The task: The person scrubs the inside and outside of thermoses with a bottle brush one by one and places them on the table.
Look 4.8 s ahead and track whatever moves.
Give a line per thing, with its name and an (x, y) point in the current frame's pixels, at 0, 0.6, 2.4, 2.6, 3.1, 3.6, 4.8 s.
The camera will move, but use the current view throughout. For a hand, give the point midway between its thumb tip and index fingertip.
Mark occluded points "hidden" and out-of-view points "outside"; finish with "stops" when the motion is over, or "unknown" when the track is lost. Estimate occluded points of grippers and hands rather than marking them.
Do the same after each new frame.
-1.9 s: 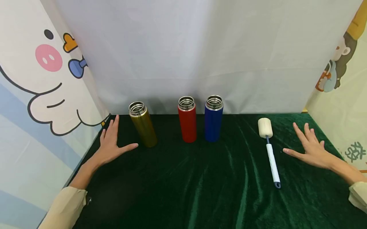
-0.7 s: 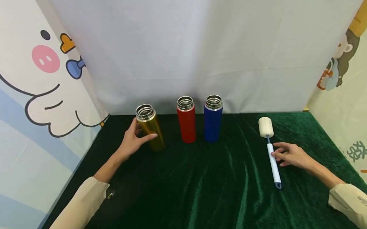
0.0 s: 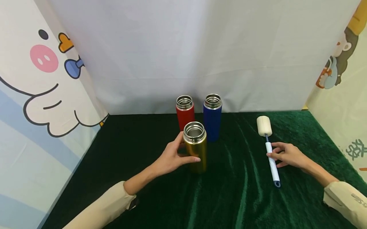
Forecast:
gold thermos: (196, 148) (206, 151) stops
sponge bottle brush: (270, 150) (270, 150) (299, 103) (293, 103) (275, 94) (253, 87) (211, 133)
left hand: (193, 144) (202, 146) (202, 146) (202, 145) (202, 146) (202, 146) (203, 150)
right hand: (262, 148) (264, 149) (295, 101) (298, 100) (294, 79) (263, 64) (206, 120)

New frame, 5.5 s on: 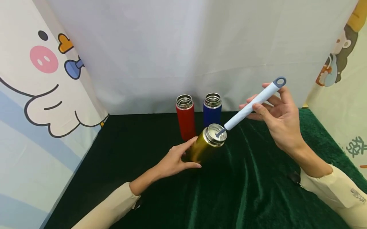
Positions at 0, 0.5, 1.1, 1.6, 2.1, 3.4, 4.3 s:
gold thermos: (205, 145) (208, 146) (212, 149) (208, 148) (208, 150) (205, 148) (209, 149)
sponge bottle brush: (236, 120) (250, 119) (227, 134) (242, 127) (265, 120) (239, 128) (250, 125)
right hand: (250, 96) (267, 101) (231, 122) (262, 106) (283, 103) (251, 116) (267, 107)

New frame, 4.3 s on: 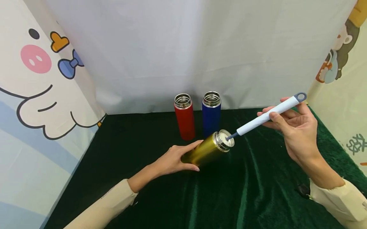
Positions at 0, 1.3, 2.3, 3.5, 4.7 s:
sponge bottle brush: (250, 125) (239, 133) (243, 125) (260, 118) (245, 125)
right hand: (268, 107) (257, 115) (260, 108) (277, 98) (261, 106)

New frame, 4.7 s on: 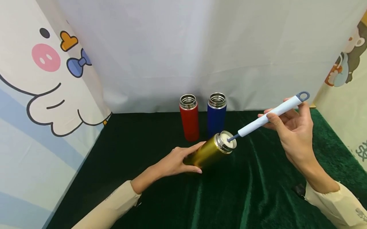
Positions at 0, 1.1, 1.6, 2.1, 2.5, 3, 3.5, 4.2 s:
sponge bottle brush: (251, 127) (250, 133) (280, 118) (307, 101) (290, 111) (291, 121) (280, 112) (290, 121)
right hand: (268, 109) (265, 115) (295, 100) (327, 85) (310, 94) (305, 100) (304, 97) (309, 99)

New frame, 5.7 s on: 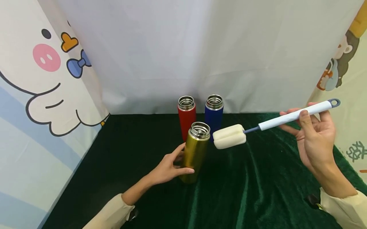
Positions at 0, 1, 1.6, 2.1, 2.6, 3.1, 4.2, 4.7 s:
gold thermos: (195, 153) (202, 154) (201, 149) (204, 158) (203, 149) (206, 158) (206, 154) (208, 158)
sponge bottle brush: (273, 123) (246, 130) (243, 157) (246, 129) (246, 157) (244, 133) (246, 155) (250, 129)
left hand: (189, 152) (197, 152) (196, 150) (198, 154) (197, 148) (200, 156) (199, 151) (202, 153)
right hand: (295, 108) (264, 127) (254, 136) (262, 125) (256, 139) (257, 127) (254, 136) (261, 126)

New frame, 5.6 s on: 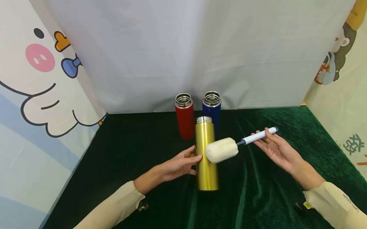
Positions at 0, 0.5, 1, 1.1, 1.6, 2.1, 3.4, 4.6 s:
sponge bottle brush: (246, 141) (244, 138) (248, 155) (246, 150) (247, 129) (247, 162) (248, 161) (249, 157)
right hand: (259, 129) (258, 131) (256, 137) (256, 134) (263, 124) (256, 139) stops

